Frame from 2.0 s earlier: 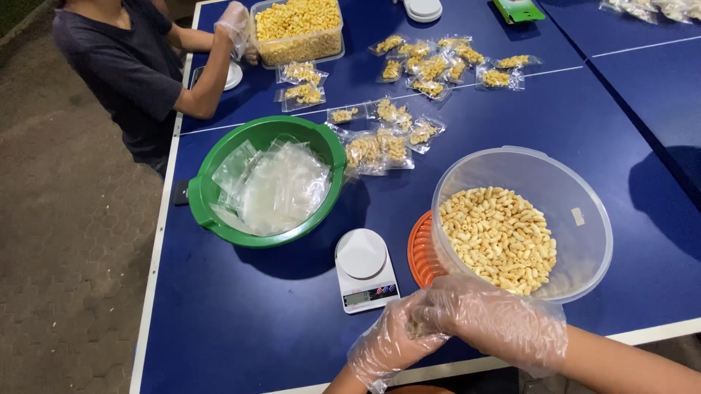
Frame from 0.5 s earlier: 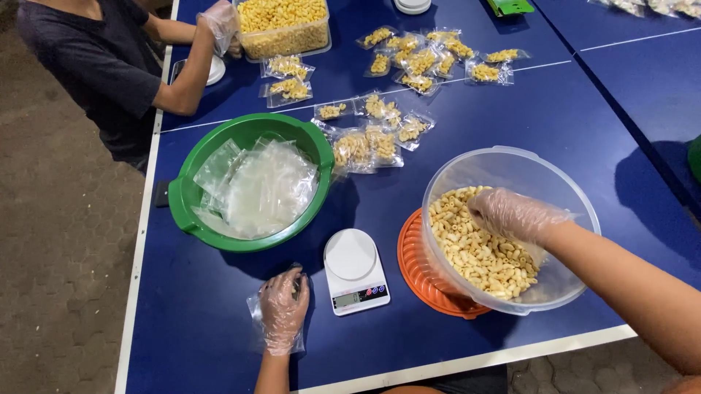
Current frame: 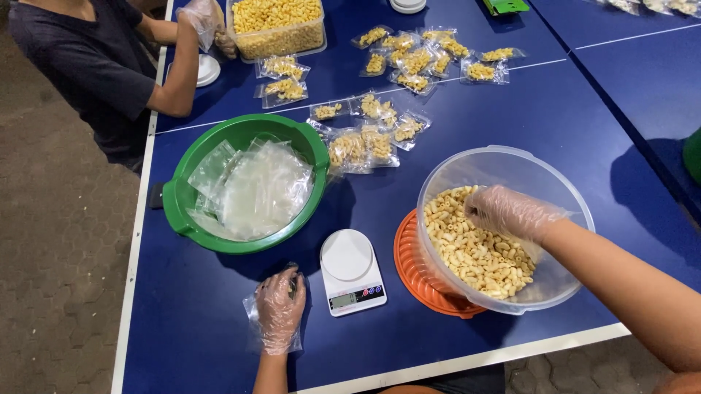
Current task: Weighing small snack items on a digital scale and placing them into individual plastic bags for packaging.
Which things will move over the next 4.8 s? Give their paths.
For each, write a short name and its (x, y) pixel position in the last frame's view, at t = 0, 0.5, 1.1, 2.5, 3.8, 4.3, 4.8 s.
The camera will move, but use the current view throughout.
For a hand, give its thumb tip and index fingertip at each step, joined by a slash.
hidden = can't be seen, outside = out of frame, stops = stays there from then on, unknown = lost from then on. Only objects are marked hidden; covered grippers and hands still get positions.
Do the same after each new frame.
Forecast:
small clear plastic bag of puffed snacks: (291, 287) (291, 287) (294, 290) (377, 320) (329, 289) (361, 296) (370, 311)
left hand: (297, 277)/(296, 269) (297, 277)/(296, 269) (301, 280)/(301, 272) (403, 314)/(399, 287) (343, 276)/(344, 264) (380, 291)/(383, 276) (395, 314)/(393, 285)
right hand: (477, 214)/(484, 224) (486, 219)/(482, 213) (487, 224)/(488, 220) (399, 329)/(380, 328) (482, 241)/(502, 240) (477, 227)/(493, 255) (394, 328)/(387, 326)

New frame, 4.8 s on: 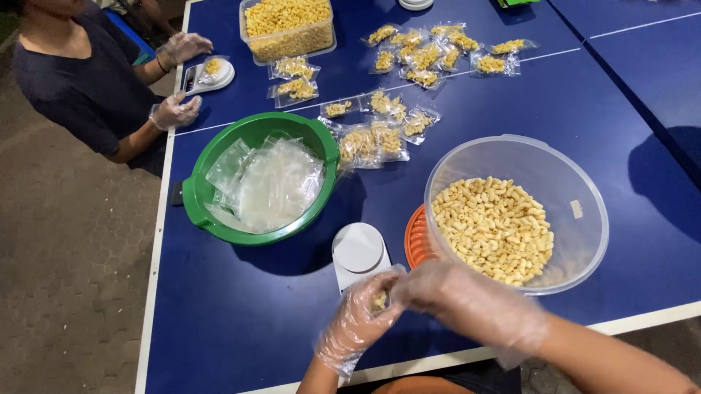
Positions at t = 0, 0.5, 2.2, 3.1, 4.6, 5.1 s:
small clear plastic bag of puffed snacks: (379, 300) (352, 299) (293, 294) (383, 263) (337, 283) (368, 307)
left hand: (403, 304)/(401, 275) (361, 303)/(363, 279) (307, 277)/(295, 264) (416, 268)/(398, 226) (357, 279)/(355, 263) (398, 311)/(396, 281)
right hand: (399, 312)/(392, 310) (388, 320)/(366, 311) (485, 243)/(475, 230) (406, 241)/(399, 231) (497, 246)/(498, 231) (414, 326)/(400, 319)

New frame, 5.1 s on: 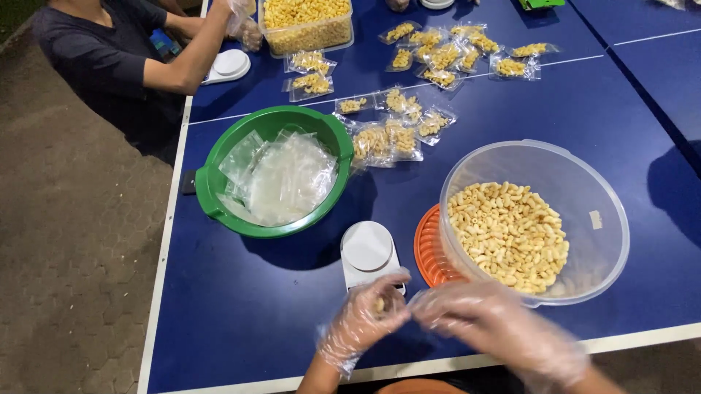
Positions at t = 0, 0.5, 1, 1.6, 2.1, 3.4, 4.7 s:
small clear plastic bag of puffed snacks: (380, 305) (400, 360) (379, 315) (366, 268) (365, 251) (384, 276) (449, 167)
left hand: (411, 311)/(410, 281) (427, 369)/(433, 340) (385, 329)/(385, 297) (375, 266)/(352, 251) (375, 252)/(372, 239) (402, 270)/(404, 240) (436, 159)/(468, 144)
right hand: (429, 327)/(415, 320) (400, 355)/(398, 353) (371, 327)/(370, 319) (375, 266)/(369, 252) (367, 254)/(371, 233) (422, 282)/(422, 254) (403, 288)/(400, 281)

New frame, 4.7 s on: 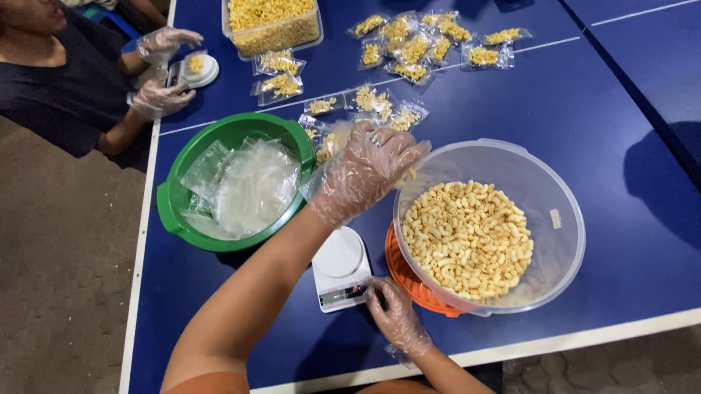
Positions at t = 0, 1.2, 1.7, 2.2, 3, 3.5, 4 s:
small clear plastic bag of puffed snacks: (403, 170) (381, 165) (307, 214) (329, 273) (333, 254) stops
left hand: (390, 162)/(418, 146) (401, 169)/(399, 134) (296, 181)/(317, 150) (323, 237)/(329, 232) (308, 253)/(308, 254) (272, 268)/(287, 258) (286, 267)/(293, 262)
right hand: (370, 293)/(367, 286) (370, 291)/(366, 288) (369, 291)/(366, 286) (331, 256)/(335, 240) (360, 247)/(359, 229) (382, 245)/(370, 224) (383, 252)/(374, 228)

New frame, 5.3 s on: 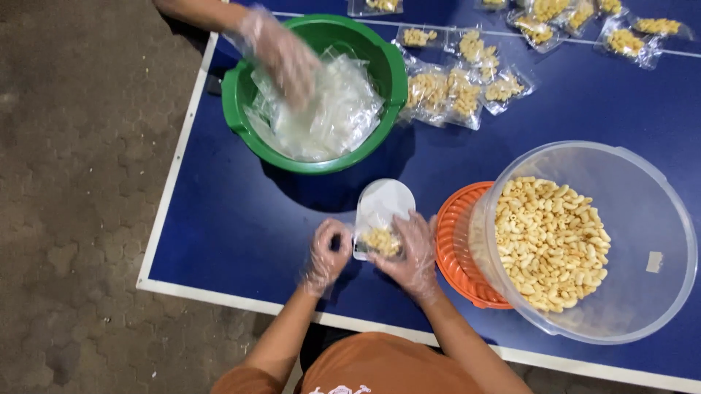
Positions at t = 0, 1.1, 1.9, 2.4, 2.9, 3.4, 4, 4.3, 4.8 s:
small clear plastic bag of puffed snacks: (379, 240) (353, 249) (382, 257) (420, 286) (430, 312) (409, 289) (393, 248) (385, 208) (387, 208)
left hand: (351, 232)/(347, 232) (379, 252)/(368, 246) (408, 273)/(400, 215) (459, 298)/(456, 267) (450, 345)/(471, 317) (423, 302)/(432, 259) (379, 232)/(377, 210) (362, 203)/(352, 190) (330, 195)/(337, 190)
right hand: (369, 258)/(392, 220) (521, 266)/(516, 249) (573, 241)/(578, 231) (451, 303)/(433, 299) (466, 303)/(462, 324) (406, 337)/(407, 295) (390, 266)/(417, 227) (399, 233)/(423, 199) (441, 239)/(449, 201)

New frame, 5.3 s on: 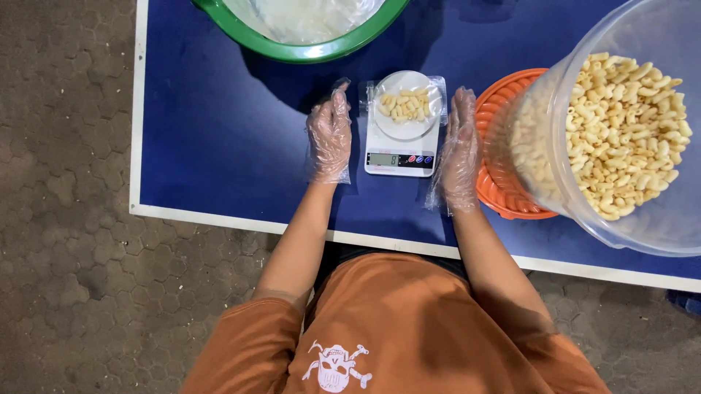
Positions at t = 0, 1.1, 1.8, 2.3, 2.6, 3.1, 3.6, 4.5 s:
small clear plastic bag of puffed snacks: (404, 105) (405, 150) (415, 203) (400, 215) (392, 207) (423, 183) (464, 60) outside
left hand: (340, 91)/(350, 99) (406, 156)/(409, 134) (414, 189)/(407, 175) (395, 190)/(394, 185) (390, 174)/(390, 166) (408, 154)/(409, 152) (433, 46)/(434, 52) (408, 12)/(437, 12)
right hand: (469, 126)/(470, 94) (409, 174)/(417, 133) (411, 188)/(422, 167) (411, 192)/(412, 164) (413, 188)/(415, 163) (440, 166)/(442, 157) (442, 179)/(443, 175) (443, 179)/(440, 177)

